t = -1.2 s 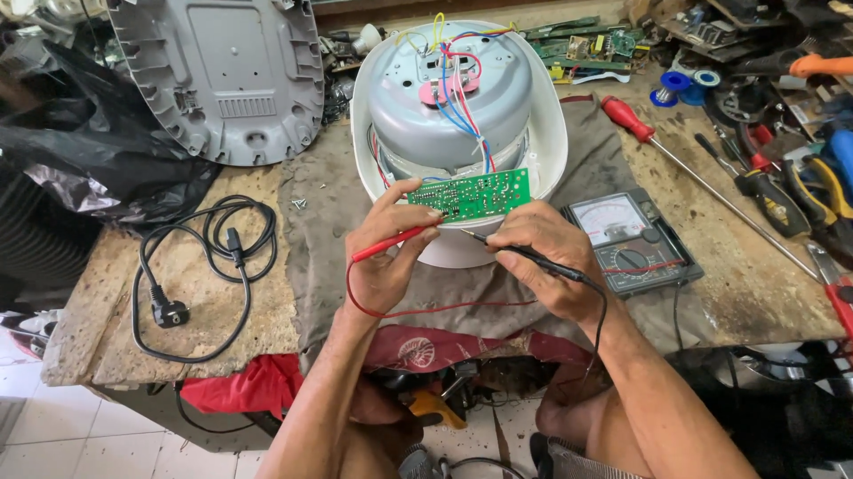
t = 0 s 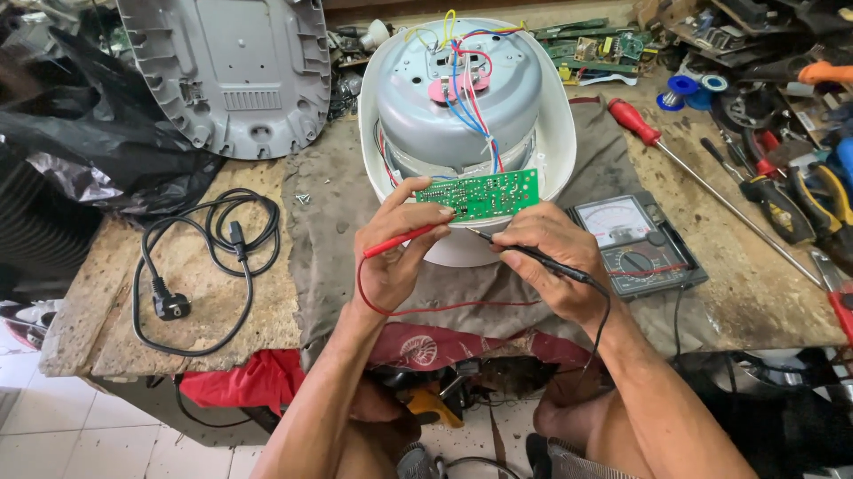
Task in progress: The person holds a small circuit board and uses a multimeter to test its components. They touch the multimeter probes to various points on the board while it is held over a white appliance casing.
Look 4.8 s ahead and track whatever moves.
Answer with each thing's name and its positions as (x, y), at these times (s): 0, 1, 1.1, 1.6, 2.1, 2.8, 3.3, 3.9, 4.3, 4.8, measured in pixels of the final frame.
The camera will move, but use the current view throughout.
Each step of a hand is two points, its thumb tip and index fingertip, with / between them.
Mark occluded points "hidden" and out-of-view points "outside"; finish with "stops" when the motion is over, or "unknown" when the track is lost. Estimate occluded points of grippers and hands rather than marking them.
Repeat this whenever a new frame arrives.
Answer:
green circuit board: (477, 196) (476, 196) (477, 196) (476, 196) (477, 193) (475, 193) (476, 194) (475, 197) (473, 197) (474, 177)
red multimeter probe: (400, 239) (402, 241) (401, 241) (404, 244) (401, 242) (403, 245) (405, 246) (393, 239) (387, 233) (375, 204)
black multimeter probe: (541, 258) (536, 257) (536, 258) (536, 261) (533, 253) (530, 256) (529, 256) (649, 229) (577, 215) (566, 185)
left hand: (450, 227)/(450, 218) (450, 229)/(452, 222) (450, 229)/(451, 223) (450, 230)/(451, 223) (452, 232)/(452, 224) (451, 233)/(453, 225) (454, 233)/(455, 225) (442, 223)/(442, 212) (436, 216)/(436, 205) (417, 181)/(420, 168)
right hand: (504, 252)/(499, 241) (496, 250)/(492, 238) (497, 249)/(493, 239) (499, 253)/(493, 243) (499, 246)/(494, 232) (497, 248)/(490, 234) (498, 252)/(491, 238) (615, 208)/(617, 183) (538, 206)/(543, 169) (535, 181)/(532, 149)

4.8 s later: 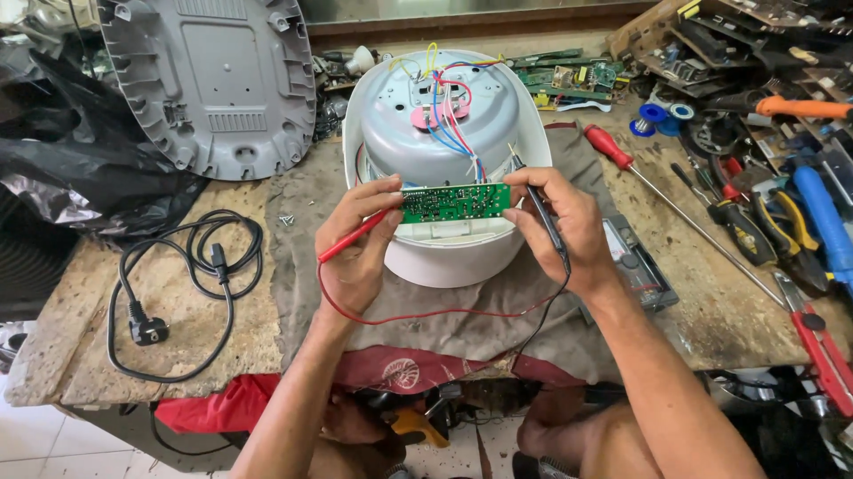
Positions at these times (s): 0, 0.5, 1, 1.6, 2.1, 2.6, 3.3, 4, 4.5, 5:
green circuit board: (454, 202) (445, 223) (447, 227) (452, 224) (454, 226) (450, 238) (459, 230) stops
red multimeter probe: (355, 234) (352, 261) (375, 270) (374, 263) (368, 266) (365, 282) (367, 341) (365, 332) stops
black multimeter probe: (541, 213) (526, 239) (526, 255) (543, 237) (541, 239) (572, 281) (546, 331) stops
left hand: (397, 211)/(400, 198) (387, 223)/(399, 201) (394, 228)/(402, 222) (399, 218)/(400, 210) (398, 221)/(399, 209) (393, 237)/(395, 215) (369, 310)/(369, 313) (372, 300)/(374, 297) (386, 285)/(392, 288) (370, 281)/(375, 285)
right hand: (512, 209)/(508, 179) (501, 226)/(497, 215) (504, 232)/(497, 234) (506, 217)/(507, 209) (507, 218)/(508, 208) (544, 268)/(544, 245) (574, 346)/(561, 331) (607, 360)/(600, 333) unknown

